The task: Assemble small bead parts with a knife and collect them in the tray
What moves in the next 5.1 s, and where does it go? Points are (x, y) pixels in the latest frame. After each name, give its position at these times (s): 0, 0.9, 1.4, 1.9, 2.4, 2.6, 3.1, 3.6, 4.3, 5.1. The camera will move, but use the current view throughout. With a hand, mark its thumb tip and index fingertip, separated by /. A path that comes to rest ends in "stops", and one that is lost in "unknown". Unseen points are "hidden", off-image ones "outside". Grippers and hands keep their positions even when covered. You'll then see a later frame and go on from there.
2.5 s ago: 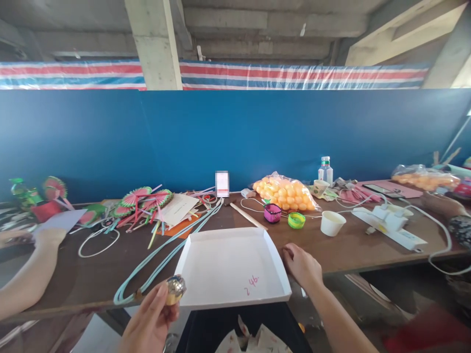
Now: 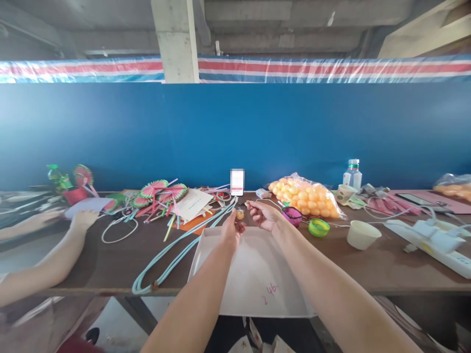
right hand: (249, 203)/(249, 202) (245, 213)/(244, 211) (246, 212)/(247, 210) (245, 211)/(248, 211) (248, 211)/(251, 210) (248, 210)/(251, 212) (253, 206)/(255, 211) (248, 211)/(250, 217) stops

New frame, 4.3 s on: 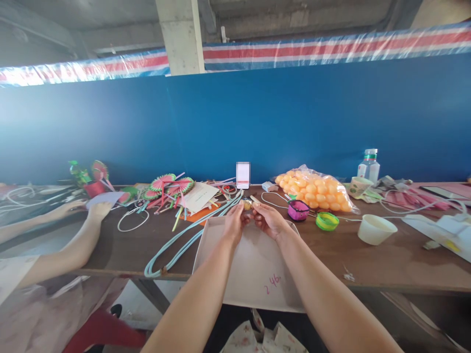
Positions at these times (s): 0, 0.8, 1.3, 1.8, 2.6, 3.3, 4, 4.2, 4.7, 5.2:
shiny gold and silver metal ball: (247, 205) (248, 206) (248, 206) (248, 205) (248, 205) (248, 205) (248, 205) (248, 204) (248, 206) (249, 186)
left hand: (244, 200)/(248, 205) (244, 201)/(248, 205) (245, 201)/(248, 205) (244, 202)/(248, 205) (245, 201)/(249, 205) (245, 201)/(249, 206) (245, 201)/(249, 205) (244, 200)/(249, 204) (246, 201)/(249, 207) (246, 180)/(249, 184)
right hand: (253, 204)/(255, 209) (254, 206)/(256, 208) (253, 206)/(256, 209) (253, 205)/(256, 208) (254, 205)/(257, 208) (254, 205)/(256, 208) (251, 203)/(255, 208) (253, 202)/(255, 207) (249, 202)/(250, 207) (255, 171)/(258, 176)

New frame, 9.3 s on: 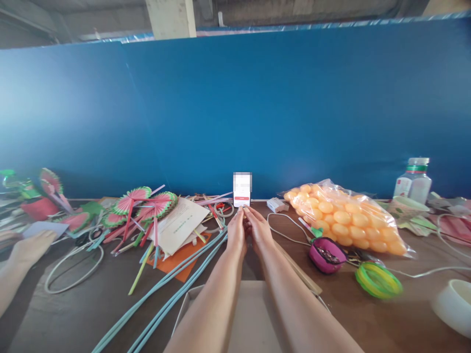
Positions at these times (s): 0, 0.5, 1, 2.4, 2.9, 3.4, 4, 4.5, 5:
shiny gold and silver metal ball: (244, 215) (243, 216) (245, 214) (247, 214) (245, 212) (233, 212) (229, 212) (227, 214) (225, 214)
small wooden-handled hammer: (293, 268) (293, 268) (293, 268) (293, 268) (293, 268) (273, 243) (262, 217) (260, 226) (261, 228)
left hand: (241, 206)/(248, 209) (240, 207)/(246, 211) (241, 207)/(249, 210) (247, 208)/(251, 213) (243, 207)/(247, 210) (228, 209)/(233, 211) (225, 211)/(228, 213) (222, 212)/(225, 214) (224, 211)/(224, 212)

